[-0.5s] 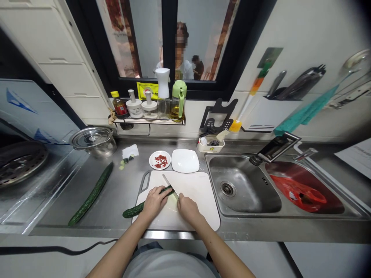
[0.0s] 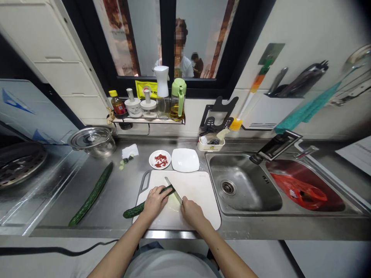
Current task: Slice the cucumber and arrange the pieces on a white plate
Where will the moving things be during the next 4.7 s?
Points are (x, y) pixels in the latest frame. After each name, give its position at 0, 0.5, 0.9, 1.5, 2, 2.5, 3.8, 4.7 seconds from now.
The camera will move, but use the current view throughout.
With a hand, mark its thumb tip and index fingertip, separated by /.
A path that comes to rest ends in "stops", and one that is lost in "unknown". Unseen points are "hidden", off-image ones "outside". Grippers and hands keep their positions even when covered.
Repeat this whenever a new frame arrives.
kitchen knife with black handle: (177, 195) (171, 187) (175, 192) (181, 195) (184, 192) (187, 194) (193, 193) (187, 191)
thin round cucumber slice: hidden hidden hidden hidden (182, 188) (179, 187) (155, 174) (154, 174)
left hand: (166, 196)/(172, 189) (166, 195)/(172, 189) (166, 196)/(171, 189) (166, 196)/(169, 186) (167, 188)/(167, 184) (181, 187)/(180, 185) (152, 173)/(154, 172) (166, 187)/(167, 186)
right hand: (184, 204)/(183, 203) (178, 195)/(177, 193) (181, 201)/(180, 199) (189, 205)/(188, 204) (192, 203)/(191, 199) (192, 203)/(190, 195) (199, 202)/(198, 203) (192, 200)/(191, 202)

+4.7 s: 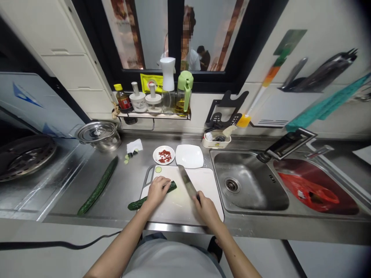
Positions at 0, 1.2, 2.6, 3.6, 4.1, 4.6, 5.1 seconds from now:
kitchen knife with black handle: (191, 188) (182, 192) stops
right hand: (195, 197)/(195, 199) (189, 202)/(189, 202) stops

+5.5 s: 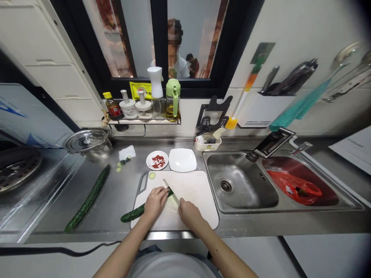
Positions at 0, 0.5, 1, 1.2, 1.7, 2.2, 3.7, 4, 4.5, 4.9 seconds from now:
kitchen knife with black handle: (174, 197) (174, 196) (178, 203) (178, 203) (174, 195) (174, 195) (173, 195) (173, 195) (175, 197) (179, 206)
right hand: (182, 206)/(181, 205) (182, 205)/(180, 203) (188, 214)/(185, 213) (189, 214)/(185, 213) (182, 205)/(180, 204) (181, 204)/(180, 204) (182, 205)/(179, 203) (182, 205)/(180, 203) (184, 208)/(182, 207) (189, 218)/(187, 216)

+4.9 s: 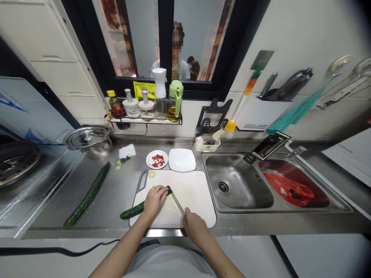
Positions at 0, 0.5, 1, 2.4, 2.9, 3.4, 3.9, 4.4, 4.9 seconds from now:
kitchen knife with black handle: (179, 205) (183, 196) (183, 195) (189, 194) (188, 194) (189, 193) (179, 195) (176, 196) (175, 195)
thin round cucumber slice: hidden (179, 189) (176, 187) (154, 174) stops
left hand: (166, 192)/(169, 189) (167, 192)/(168, 188) (169, 187)/(168, 183) (152, 175)/(152, 175) (152, 174)/(153, 172) (152, 175)/(152, 173) (165, 190)/(166, 188) stops
right hand: (188, 216)/(186, 215) (191, 210)/(190, 208) (193, 211)/(191, 204) (197, 208)/(196, 203) (197, 208)/(196, 203) (195, 206)/(195, 205) (183, 202)/(184, 204) (181, 203)/(182, 204) (181, 204)/(182, 205)

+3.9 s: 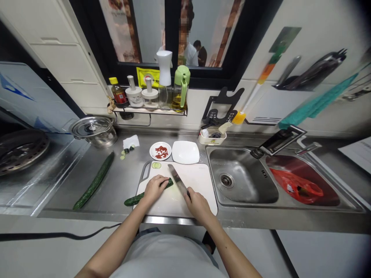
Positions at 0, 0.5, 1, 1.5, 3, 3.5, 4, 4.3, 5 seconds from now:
kitchen knife with black handle: (181, 186) (179, 187) (178, 186) (182, 194) (178, 189) (180, 193) (177, 187) stops
right hand: (186, 194)/(187, 195) (184, 194)/(185, 195) (184, 195)/(184, 196) (190, 205)/(189, 205) (184, 198)/(183, 198) (188, 203)/(186, 203) (183, 197)/(182, 196) (183, 196)/(181, 195) (185, 200)/(183, 198)

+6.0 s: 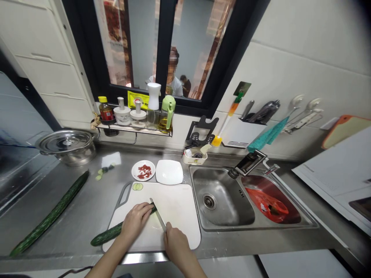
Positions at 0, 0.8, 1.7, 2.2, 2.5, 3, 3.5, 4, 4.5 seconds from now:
kitchen knife with black handle: (160, 219) (157, 210) (158, 214) (157, 212) (159, 217) (164, 218) (166, 213) (168, 215) (169, 214)
left hand: (149, 211)/(154, 206) (150, 210)/(154, 206) (150, 211)/(154, 206) (150, 210)/(153, 207) (150, 210)/(154, 207) (149, 210)/(153, 206) (145, 206)/(146, 203) (156, 212)/(157, 206) (157, 212)/(160, 206)
right hand: (169, 233)/(166, 230) (164, 221)/(162, 220) (167, 229)/(164, 225) (164, 224)/(162, 222) (167, 229)/(165, 228) (171, 232)/(170, 232) (177, 231)/(173, 222) (178, 233)/(174, 221) (180, 231)/(176, 220)

